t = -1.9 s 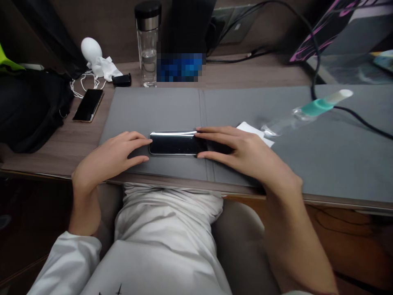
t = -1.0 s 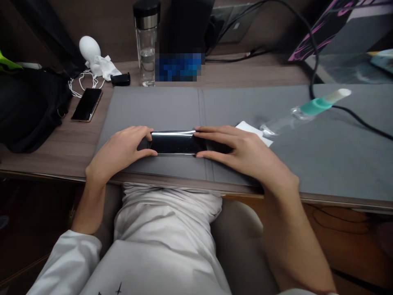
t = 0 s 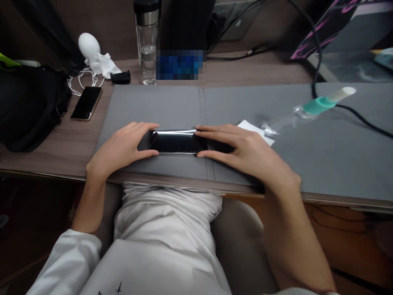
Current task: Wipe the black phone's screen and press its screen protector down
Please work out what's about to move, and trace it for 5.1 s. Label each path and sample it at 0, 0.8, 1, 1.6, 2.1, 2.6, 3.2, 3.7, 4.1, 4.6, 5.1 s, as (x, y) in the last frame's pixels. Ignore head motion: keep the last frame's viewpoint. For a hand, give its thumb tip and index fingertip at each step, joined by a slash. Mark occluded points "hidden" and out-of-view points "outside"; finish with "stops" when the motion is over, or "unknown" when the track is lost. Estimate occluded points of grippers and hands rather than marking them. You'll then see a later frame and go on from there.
left hand: (155, 152)/(158, 130) (156, 152)/(161, 128) (156, 152)/(162, 128) (157, 152)/(161, 128) (156, 152)/(160, 129) (156, 151)/(159, 129) (156, 152)/(159, 128) (157, 152)/(160, 128) (160, 153)/(162, 127) (161, 155)/(162, 134) (164, 154)/(162, 133)
right hand: (198, 153)/(191, 135) (198, 154)/(191, 134) (198, 154)/(192, 134) (198, 153)/(193, 131) (199, 154)/(193, 132) (199, 154)/(193, 132) (199, 153)/(193, 133) (196, 153)/(191, 131) (195, 154)/(191, 130) (192, 151)/(187, 126) (157, 154)/(149, 143)

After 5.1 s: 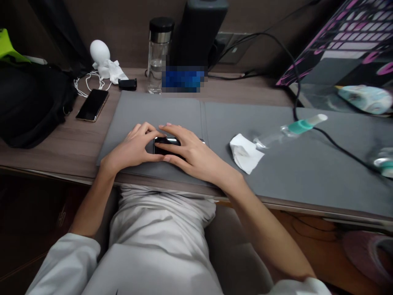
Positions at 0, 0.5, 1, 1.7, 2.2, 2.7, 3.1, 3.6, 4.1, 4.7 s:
white tissue: (246, 153) (246, 153) (246, 153) (246, 153) (246, 153) (245, 144) (198, 150) (196, 141) (194, 142) (190, 144)
right hand: (163, 158)/(154, 147) (196, 154)/(181, 148) (216, 155)/(199, 150) (163, 161)/(157, 146) (194, 158)/(185, 139) (238, 150)/(233, 147) (203, 163)/(189, 153) (192, 155)/(187, 142) (184, 159)/(184, 142) (176, 164)/(179, 143)

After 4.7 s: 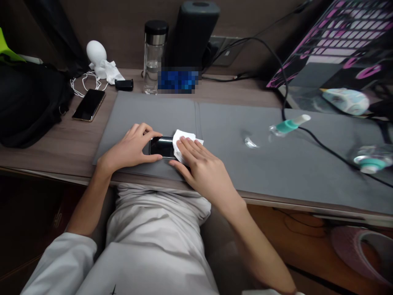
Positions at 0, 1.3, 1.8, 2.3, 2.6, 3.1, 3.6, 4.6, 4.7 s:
white tissue: (184, 143) (163, 141) (155, 141) (153, 149) (157, 140) (186, 139) (196, 149) (154, 143) (156, 140)
left hand: (162, 157)/(162, 138) (142, 133)/(155, 126) (136, 137)/(154, 122) (137, 137)/(155, 124) (138, 137)/(152, 121) (140, 137)/(152, 121) stops
right hand: (172, 162)/(174, 142) (148, 160)/(158, 143) (141, 157)/(149, 140) (144, 164)/(147, 148) (154, 155)/(151, 142) (182, 153)/(179, 141) (189, 165)/(189, 152) (147, 159)/(148, 144) (149, 155)/(149, 141)

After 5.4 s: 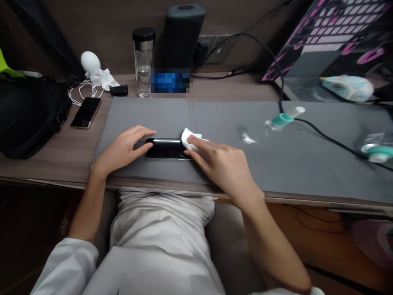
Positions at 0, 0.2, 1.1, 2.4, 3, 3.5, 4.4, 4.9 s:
white tissue: (191, 138) (230, 127) (236, 140) stops
left hand: (151, 145)/(157, 135) (157, 155)/(160, 146) (158, 157)/(159, 147) stops
right hand: (190, 150)/(188, 142) (238, 136)/(229, 130) (194, 156)/(186, 140) (196, 156)/(187, 141) (196, 156)/(186, 141) (197, 155)/(187, 140) stops

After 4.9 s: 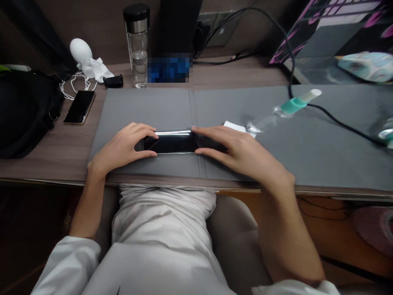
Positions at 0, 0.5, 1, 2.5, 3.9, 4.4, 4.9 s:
left hand: (157, 154)/(157, 141) (157, 155)/(157, 141) (157, 154)/(158, 141) (157, 155)/(157, 139) (157, 157)/(158, 116) stops
right hand: (197, 149)/(187, 130) (197, 150)/(189, 130) (195, 150)/(189, 130) (194, 150)/(188, 131) (181, 153)/(173, 131) (148, 162)/(142, 150) (148, 157)/(144, 150)

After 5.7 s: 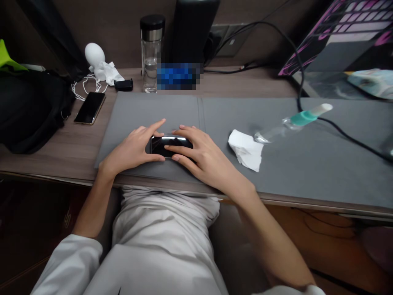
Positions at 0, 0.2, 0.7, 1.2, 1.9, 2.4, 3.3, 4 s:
white tissue: (246, 150) (246, 150) (246, 150) (246, 150) (246, 150) (246, 150) (245, 147) (205, 142)
right hand: (172, 157)/(164, 150) (178, 156)/(169, 149) (189, 153)/(179, 147) (194, 153)/(185, 147) (207, 149)/(193, 145) (210, 150)/(197, 146) (237, 152)/(234, 143) (213, 151)/(198, 145)

